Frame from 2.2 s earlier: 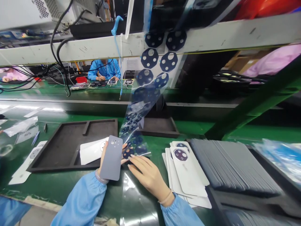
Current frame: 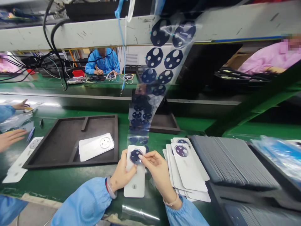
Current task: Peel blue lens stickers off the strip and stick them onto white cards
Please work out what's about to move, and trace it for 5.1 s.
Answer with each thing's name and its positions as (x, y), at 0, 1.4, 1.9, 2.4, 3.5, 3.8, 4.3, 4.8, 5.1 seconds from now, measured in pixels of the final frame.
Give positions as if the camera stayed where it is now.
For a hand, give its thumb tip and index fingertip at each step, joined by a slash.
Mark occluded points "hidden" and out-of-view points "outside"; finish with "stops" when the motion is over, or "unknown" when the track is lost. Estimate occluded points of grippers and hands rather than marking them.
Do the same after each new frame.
white phone back card: (135, 172) (134, 170) (134, 175) (167, 163) (181, 167) stops
white phone back card: (97, 147) (97, 147) (97, 147) (97, 147) (113, 161) (126, 162) (142, 172) stops
round blue lens sticker: (136, 156) (135, 155) (137, 158) (164, 146) (176, 151) stops
round blue lens sticker: hidden hidden hidden (145, 160) (142, 160) (148, 158) (141, 156) stops
left hand: (137, 164)/(134, 151) (133, 157)/(131, 151) (136, 157)/(134, 155) (119, 143)/(118, 138) (109, 141)/(119, 143) (128, 147)/(126, 148) (139, 159)/(137, 151) (139, 162)/(137, 150) (139, 162)/(137, 150)
right hand: (140, 156)/(144, 157) (138, 158)/(148, 149) (140, 154)/(138, 150) (167, 142)/(168, 135) (145, 160)/(141, 160) (145, 158)/(147, 157) (141, 153)/(143, 157) stops

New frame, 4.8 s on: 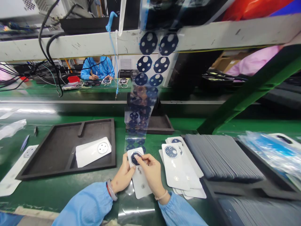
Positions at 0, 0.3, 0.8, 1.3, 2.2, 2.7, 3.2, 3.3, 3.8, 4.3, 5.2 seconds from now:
white phone back card: (140, 173) (140, 174) (137, 173) (137, 177) (182, 165) stops
white phone back card: (94, 153) (94, 153) (94, 153) (94, 153) (95, 150) (109, 157) (123, 164) (124, 164) (137, 171) (140, 174) (141, 173)
round blue lens sticker: (136, 158) (137, 159) (136, 159) (136, 161) (177, 151) stops
round blue lens sticker: hidden hidden hidden hidden hidden hidden (137, 175) (140, 176) (139, 159) stops
left hand: (137, 164)/(134, 152) (137, 165)/(134, 152) (134, 160)/(133, 154) (137, 161)/(134, 156) (102, 155)/(99, 141) (114, 161)/(115, 143) (123, 150)/(132, 153) (125, 153)/(130, 155) (135, 160)/(132, 154) (137, 165)/(136, 155) (136, 165)/(136, 154)
right hand: (136, 156)/(139, 159) (136, 156)/(139, 159) (136, 158)/(143, 152) (139, 155)/(137, 149) (151, 146)/(153, 135) (130, 157)/(130, 146) (133, 177)/(137, 176) (137, 171)/(141, 170) (141, 155)/(144, 157) (138, 157)/(141, 159) (138, 157)/(141, 160)

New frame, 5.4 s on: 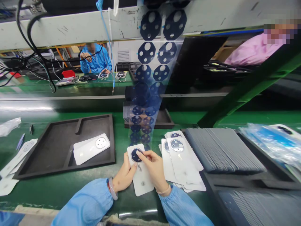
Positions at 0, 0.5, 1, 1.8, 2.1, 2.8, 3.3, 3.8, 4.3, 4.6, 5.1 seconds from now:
white phone back card: (140, 170) (140, 171) (138, 174) (135, 175) (139, 162) (176, 174) stops
white phone back card: (92, 149) (92, 149) (92, 149) (92, 149) (92, 149) (93, 143) (123, 167) (134, 167) (140, 170) stops
round blue lens sticker: (137, 155) (137, 155) (135, 157) (133, 157) (140, 149) (160, 158) stops
round blue lens sticker: hidden hidden hidden hidden hidden hidden (142, 159) (142, 154) (137, 155) stops
left hand: (136, 161)/(135, 150) (136, 161)/(135, 150) (131, 157)/(133, 157) (133, 158)/(131, 157) (125, 153)/(128, 150) (104, 144)/(96, 132) (121, 147)/(134, 153) (137, 157)/(131, 154) (136, 162)/(133, 150) (136, 163)/(134, 152) unknown
right hand: (138, 153)/(140, 155) (137, 152)/(140, 155) (135, 156)/(138, 158) (136, 156)/(134, 147) (144, 148)/(142, 148) (141, 162)/(139, 148) (145, 162)/(140, 163) (141, 150)/(144, 152) (137, 152)/(141, 157) stops

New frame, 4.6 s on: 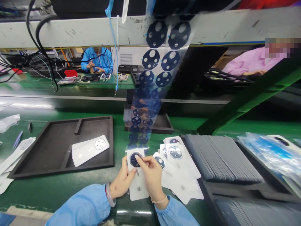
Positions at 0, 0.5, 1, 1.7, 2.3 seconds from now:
white phone back card: (138, 175) (138, 175) (138, 175) (138, 175) (136, 181)
right hand: (137, 157)/(141, 162) (137, 157)/(140, 161) (136, 157)/(140, 161) (136, 158)/(139, 162) (135, 158)/(139, 152)

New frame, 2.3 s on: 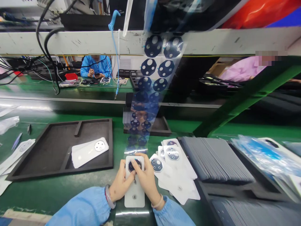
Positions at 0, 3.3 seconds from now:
white phone back card: (135, 182) (154, 167)
round blue lens sticker: (135, 166) (155, 167)
left hand: (134, 169)/(132, 165) (107, 163)/(102, 148)
right hand: (134, 159)/(137, 154) (155, 147)/(159, 135)

